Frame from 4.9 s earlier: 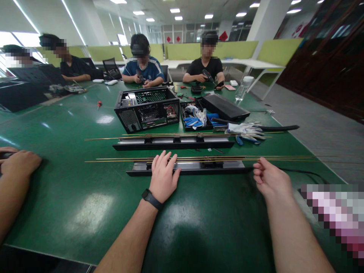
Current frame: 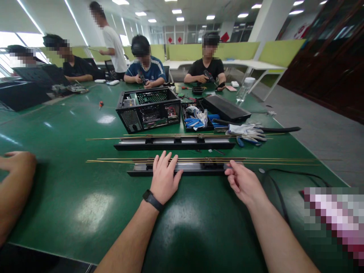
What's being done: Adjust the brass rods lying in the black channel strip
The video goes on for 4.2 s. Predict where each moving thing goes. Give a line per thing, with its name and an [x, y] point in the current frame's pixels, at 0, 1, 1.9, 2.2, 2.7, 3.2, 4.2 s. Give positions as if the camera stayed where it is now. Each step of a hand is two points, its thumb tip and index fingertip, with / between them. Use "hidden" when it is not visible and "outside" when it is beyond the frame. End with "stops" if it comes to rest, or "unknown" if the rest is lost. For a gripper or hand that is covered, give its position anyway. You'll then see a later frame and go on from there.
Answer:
long thin brass rod: [200, 163] [184, 163] [178, 162] [178, 164] [174, 163] [166, 164] [161, 164]

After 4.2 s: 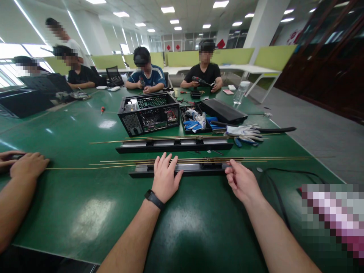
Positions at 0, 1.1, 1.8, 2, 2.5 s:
long thin brass rod: [162, 165] [164, 165] [182, 164] [183, 164] [192, 164]
right hand: [229, 157]/[229, 164] [236, 157]/[237, 163] [239, 158]/[239, 162] [239, 157]/[240, 163] [244, 156]/[243, 163]

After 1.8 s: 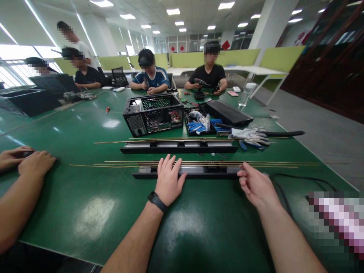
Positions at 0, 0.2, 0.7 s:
long thin brass rod: [185, 166] [186, 166] [195, 167]

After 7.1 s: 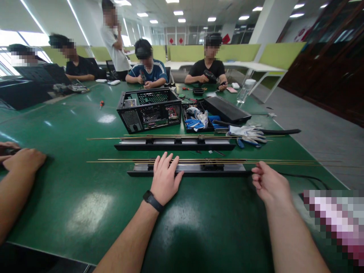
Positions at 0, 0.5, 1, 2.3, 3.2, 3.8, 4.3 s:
long thin brass rod: [202, 163] [201, 164] [200, 164] [197, 164] [199, 163] [190, 163] [186, 164]
left hand: [180, 170]/[179, 158] [181, 170]/[179, 158] [181, 170]/[179, 158] [178, 168]/[180, 158] [174, 164]/[177, 164] [170, 165]/[172, 164] [171, 165]/[173, 164]
right hand: [259, 163]/[259, 165] [242, 161]/[242, 165] [240, 159]/[240, 166] [213, 172]/[217, 155] [213, 171]/[222, 153] [216, 169]/[224, 154] [216, 169]/[224, 155]

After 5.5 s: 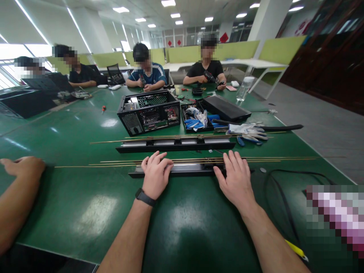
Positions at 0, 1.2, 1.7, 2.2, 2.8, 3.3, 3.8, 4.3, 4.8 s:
long thin brass rod: [172, 164] [166, 165] [145, 164] [148, 165] [165, 165] [176, 164] [185, 164] [200, 163] [199, 163]
left hand: [168, 165]/[171, 165] [167, 165]/[168, 165] [167, 165]/[168, 165] [169, 164]/[171, 165] [174, 166]/[176, 160] [171, 165]/[170, 157] stops
right hand: [217, 168]/[224, 153] [217, 168]/[224, 153] [215, 170]/[223, 152] [223, 164]/[228, 151] [227, 165]/[225, 161] [241, 164]/[241, 160] [240, 164]/[239, 162] [244, 164]/[243, 162] [244, 164]/[243, 163]

